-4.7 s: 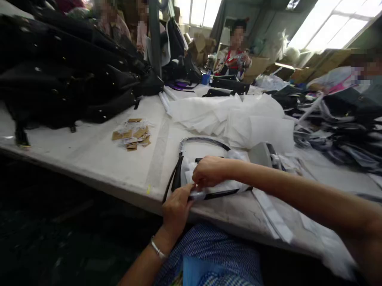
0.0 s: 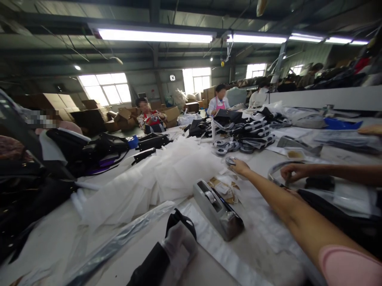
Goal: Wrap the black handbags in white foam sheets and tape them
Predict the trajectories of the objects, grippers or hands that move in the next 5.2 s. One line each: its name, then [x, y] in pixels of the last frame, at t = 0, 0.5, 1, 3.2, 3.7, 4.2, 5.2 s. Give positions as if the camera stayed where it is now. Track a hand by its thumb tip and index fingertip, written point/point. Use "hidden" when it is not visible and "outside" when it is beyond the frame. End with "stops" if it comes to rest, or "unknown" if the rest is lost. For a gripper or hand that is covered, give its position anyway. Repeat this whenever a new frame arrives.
coiled strap in plastic wrap: [230, 161] [230, 158] [183, 251] hidden hidden outside outside
small cardboard strip: hidden hidden hidden [235, 172] [229, 163] [220, 160] outside
right hand: [230, 166]/[231, 162] [229, 162]/[229, 161] [203, 261]/[187, 264] [238, 174]/[239, 173] [235, 167]/[234, 166] [223, 164]/[220, 163] outside

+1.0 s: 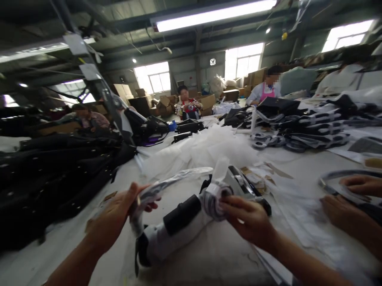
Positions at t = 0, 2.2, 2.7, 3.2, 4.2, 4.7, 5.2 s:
black handbag wrapped in white foam: [174, 226] hidden hidden [185, 227] [163, 266] [163, 271] [175, 254]
coiled strap in plastic wrap: [215, 199] hidden hidden [165, 198] [170, 197] [177, 208] [178, 207]
small cardboard strip: hidden [272, 168] [267, 156] [258, 147] [182, 213] [164, 205] [161, 202]
right hand: [229, 211]/[218, 205] [274, 170]/[277, 169] [273, 161]/[272, 160] [259, 150]/[256, 150] [184, 217]/[185, 221] [176, 233]/[166, 223] [171, 222]/[167, 217]

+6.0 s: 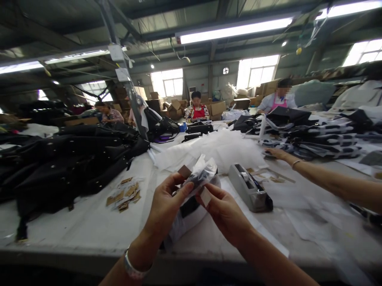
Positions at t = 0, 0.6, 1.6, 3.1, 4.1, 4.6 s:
black handbag wrapped in white foam: [186, 214] [192, 214] [191, 212] [197, 200] [192, 205] [195, 208]
coiled strap in plastic wrap: [200, 176] [201, 176] [201, 174] [191, 177] [190, 178] [195, 179]
piece of clear tape: hidden hidden hidden hidden [262, 207] [226, 205]
left hand: [192, 182]/[189, 177] [190, 188]/[190, 185] [192, 184]/[188, 176] [189, 183]/[183, 176] [190, 186]/[182, 176] [193, 188]/[186, 180]
right hand: [203, 192]/[196, 182] [195, 184]/[192, 185] [198, 184]/[192, 180] [266, 198]/[265, 202] [261, 204]/[263, 210] [233, 206]/[229, 203]

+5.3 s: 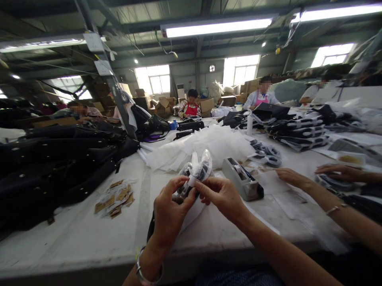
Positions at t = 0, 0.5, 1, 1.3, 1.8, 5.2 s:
black handbag wrapped in white foam: [190, 213] [192, 210] [194, 215] [193, 214] [191, 215] [188, 204]
left hand: [192, 189]/[188, 181] [192, 191]/[187, 181] [196, 192]/[190, 182] [195, 190]/[188, 181] [193, 189]/[185, 180] [109, 161]/[112, 154]
right hand: [195, 184]/[197, 194] [205, 192]/[197, 193] [201, 190]/[197, 183] [199, 189]/[192, 182] [198, 188]/[193, 182] [176, 240]/[169, 238]

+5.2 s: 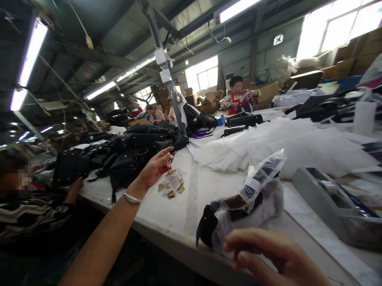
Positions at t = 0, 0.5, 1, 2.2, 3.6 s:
hang tag with string: [171, 163] [230, 210] outside [243, 234] [221, 222]
left hand: [170, 155]/[172, 149] [219, 175]/[224, 144] [257, 200]/[265, 183] [230, 203]/[228, 202] [218, 213]/[221, 191]
right hand: [235, 256]/[226, 249] [235, 218]/[225, 181] [272, 234]/[253, 228] [236, 205]/[231, 195] [221, 215]/[217, 190]

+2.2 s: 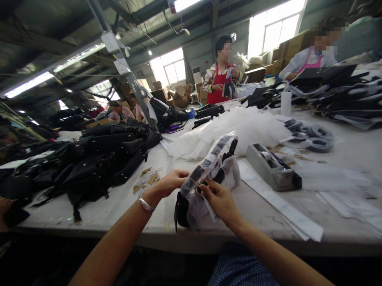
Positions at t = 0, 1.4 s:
hang tag with string: [209, 207] [187, 202]
left hand: [197, 184]/[196, 184] [184, 194]/[183, 175]
right hand: [202, 185]/[199, 178] [188, 196]/[182, 176]

